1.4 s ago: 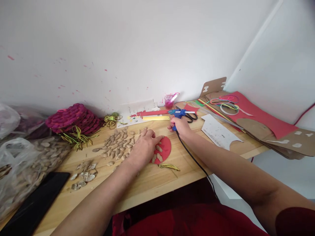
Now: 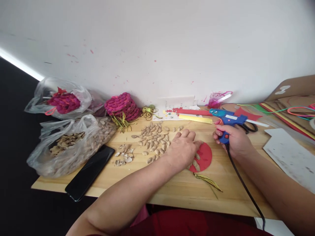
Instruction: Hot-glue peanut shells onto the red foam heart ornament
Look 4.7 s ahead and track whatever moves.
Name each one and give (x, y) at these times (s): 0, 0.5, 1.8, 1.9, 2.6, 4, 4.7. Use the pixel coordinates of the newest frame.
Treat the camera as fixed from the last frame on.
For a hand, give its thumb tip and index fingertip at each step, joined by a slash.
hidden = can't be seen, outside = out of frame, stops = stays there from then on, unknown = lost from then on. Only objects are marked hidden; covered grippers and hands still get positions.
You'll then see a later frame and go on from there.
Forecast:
left hand: (196, 147)/(199, 144) (196, 147)/(200, 144) (162, 119)/(166, 115) (160, 120)/(162, 117) (155, 127)/(159, 128) (159, 145)/(166, 148) (176, 139)/(178, 140)

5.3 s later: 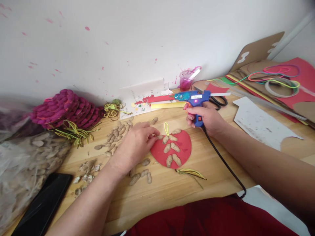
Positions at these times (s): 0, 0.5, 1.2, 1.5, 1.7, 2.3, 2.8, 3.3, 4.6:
left hand: (155, 136)/(159, 136) (151, 130)/(148, 135) (153, 136)/(156, 133) (155, 136)/(158, 134) (155, 136)/(158, 136) (154, 134)/(157, 133) (146, 125)/(149, 123) (129, 115)/(129, 117) (155, 133)/(158, 132)

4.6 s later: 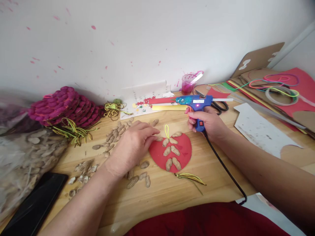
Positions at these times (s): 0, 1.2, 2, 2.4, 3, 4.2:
blue hot glue gun: (197, 104) (200, 103) (203, 124) (196, 126) stops
peanut shell half: (159, 138) (160, 139) (151, 123) stops
left hand: (155, 136)/(159, 134) (160, 139)/(159, 141) (150, 124)/(150, 123) stops
right hand: (186, 113)/(187, 113) (188, 111)/(190, 112) (196, 132)/(191, 145) (186, 134)/(190, 147) (186, 136)/(192, 148) (186, 134)/(193, 146)

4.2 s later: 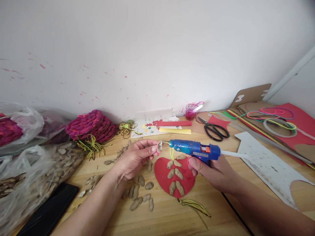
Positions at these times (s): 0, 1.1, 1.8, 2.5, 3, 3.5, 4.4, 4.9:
blue hot glue gun: (197, 150) (196, 149) (194, 156) (193, 157) (194, 157) (194, 156) (193, 154) (198, 138)
peanut shell half: (160, 146) (160, 146) (157, 143) (158, 143) (157, 144) (156, 143) (156, 143) (164, 157)
left hand: (159, 148)/(157, 145) (159, 148)/(157, 146) (157, 145)/(155, 143) (157, 146)/(154, 143) (156, 146)/(154, 143) (156, 145)/(154, 144) (156, 146)/(155, 144) (162, 157)/(164, 156)
right hand: (188, 158)/(195, 170) (187, 156)/(192, 166) (185, 167)/(188, 176) (184, 166)/(186, 172) (184, 166)/(189, 174) (185, 165)/(193, 173) (185, 164)/(191, 172) (186, 141)/(190, 149)

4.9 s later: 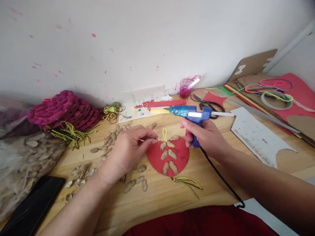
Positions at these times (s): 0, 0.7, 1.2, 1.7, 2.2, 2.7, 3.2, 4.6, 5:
blue hot glue gun: (193, 116) (194, 126) (192, 127) stops
left hand: (153, 139)/(156, 138) (155, 140)/(159, 139) (151, 144)/(159, 142) (152, 144)/(159, 142) (152, 138)/(156, 136) (152, 140)/(158, 138) (150, 142)/(158, 141) (154, 153)/(157, 147) (156, 151)/(156, 148)
right hand: (179, 120)/(184, 129) (181, 132)/(183, 139) (180, 134)/(181, 141) (180, 134)/(183, 143) (179, 135)/(181, 140) (179, 135)/(181, 142) (179, 136)/(181, 143) (177, 136)/(181, 141) (176, 136)/(180, 139)

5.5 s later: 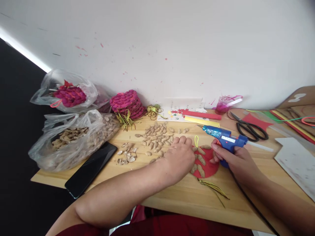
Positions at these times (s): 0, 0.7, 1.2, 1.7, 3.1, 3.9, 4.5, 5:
blue hot glue gun: (226, 140) (227, 139) (226, 140) (225, 139) (233, 136) (235, 139) (226, 140) (224, 139)
left hand: (191, 151)/(187, 150) (186, 153)/(187, 151) (204, 169)/(190, 152) (203, 177)/(191, 152) (198, 167)/(188, 151) stops
right hand: (210, 144)/(215, 150) (211, 143)/(216, 152) (211, 144)/(213, 148) (212, 145)/(213, 148) (218, 140)/(220, 143) (218, 140)/(220, 146) (212, 143)/(210, 147) (212, 143)/(209, 147)

